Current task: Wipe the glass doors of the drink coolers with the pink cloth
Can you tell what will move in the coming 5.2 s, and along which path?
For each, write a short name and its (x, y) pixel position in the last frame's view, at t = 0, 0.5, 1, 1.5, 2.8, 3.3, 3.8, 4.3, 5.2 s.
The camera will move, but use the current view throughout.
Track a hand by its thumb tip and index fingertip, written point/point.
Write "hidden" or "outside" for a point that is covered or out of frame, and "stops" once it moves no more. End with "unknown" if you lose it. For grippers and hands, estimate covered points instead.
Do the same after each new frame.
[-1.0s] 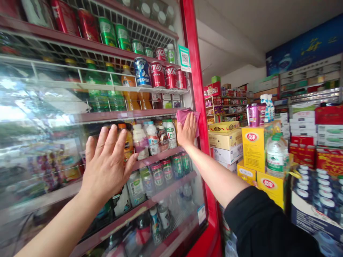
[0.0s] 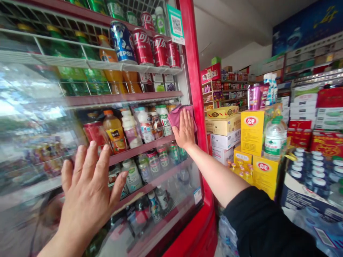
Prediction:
pink cloth: (182, 117) (144, 132) (12, 208) outside (79, 171) (41, 247) (127, 147) (98, 199) (88, 190)
left hand: (124, 174)/(107, 146) (64, 231)/(15, 210) outside outside outside outside outside outside outside
right hand: (173, 126)/(180, 112) (132, 143)/(143, 122) (15, 241)/outside outside (56, 192)/(66, 161) outside (111, 161)/(123, 138) (92, 228)/(75, 212) (75, 219)/(72, 190)

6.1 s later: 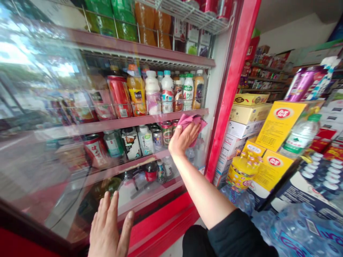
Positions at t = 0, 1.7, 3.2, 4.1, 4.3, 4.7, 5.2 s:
pink cloth: (191, 126) (156, 122) (9, 140) (128, 136) (87, 138) (33, 191) (111, 170)
left hand: (128, 213)/(116, 191) (140, 215)/(131, 191) outside outside/(58, 252) outside outside (115, 251)/(103, 227)
right hand: (180, 127)/(192, 121) (148, 138)/(148, 118) outside (123, 156)/(113, 141) (83, 163)/(61, 141) (31, 217)/outside (108, 188)/(89, 175)

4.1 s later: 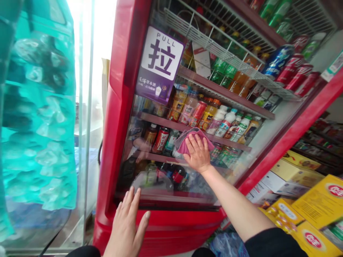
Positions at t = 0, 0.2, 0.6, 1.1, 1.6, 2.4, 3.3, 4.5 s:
pink cloth: (195, 141) (178, 132) (137, 147) (171, 157) (210, 160) (252, 160) (249, 106) (165, 51)
left hand: (144, 212)/(139, 190) (138, 213)/(133, 190) (133, 217)/(130, 192) (156, 216)/(157, 193) (178, 219)/(180, 196) (194, 180)/(193, 159) (170, 136)/(161, 109) (143, 138)/(129, 108)
right hand: (184, 153)/(184, 139) (166, 144)/(169, 128) (131, 161)/(123, 145) (164, 168)/(161, 153) (199, 169)/(203, 156) (242, 157)/(254, 157) (236, 102)/(254, 93) (149, 66)/(153, 37)

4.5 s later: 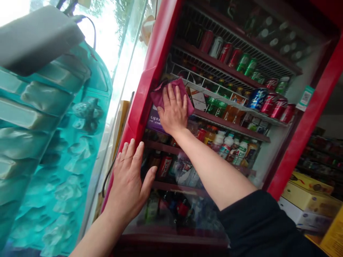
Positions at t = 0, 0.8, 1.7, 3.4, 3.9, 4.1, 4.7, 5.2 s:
pink cloth: (171, 96) outside outside (142, 172) (167, 131) (165, 135) (164, 128) (197, 127)
left hand: (154, 168)/(144, 143) outside outside (143, 165)/(142, 152) (175, 138)/(162, 118) (177, 144)/(174, 124) (176, 138)/(172, 115) (198, 135)/(206, 120)
right hand: (159, 107)/(163, 89) (162, 241)/(150, 240) outside unknown

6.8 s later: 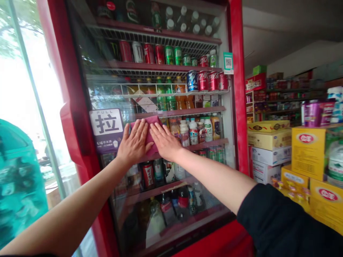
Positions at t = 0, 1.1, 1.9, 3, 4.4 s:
pink cloth: (146, 137) (185, 130) (137, 133) (174, 121) (229, 125)
left hand: (152, 143)/(148, 123) (185, 140)/(184, 122) (138, 148)/(132, 126) (172, 133)/(169, 112) (227, 137)/(230, 119)
right hand: (156, 141)/(149, 130) (185, 142)/(183, 125) (136, 143)/(133, 128) (169, 133)/(168, 116) (224, 135)/(226, 121)

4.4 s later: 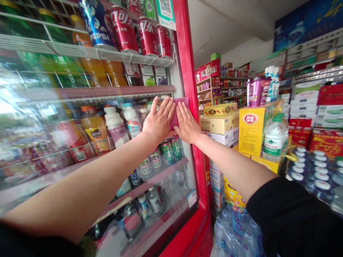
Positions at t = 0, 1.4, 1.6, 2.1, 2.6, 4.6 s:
pink cloth: (178, 113) (53, 153) (24, 117) outside (43, 174) outside
left hand: (176, 129)/(177, 103) outside outside unknown
right hand: (175, 126)/(176, 107) (41, 186)/(25, 154) outside/(0, 98) unknown

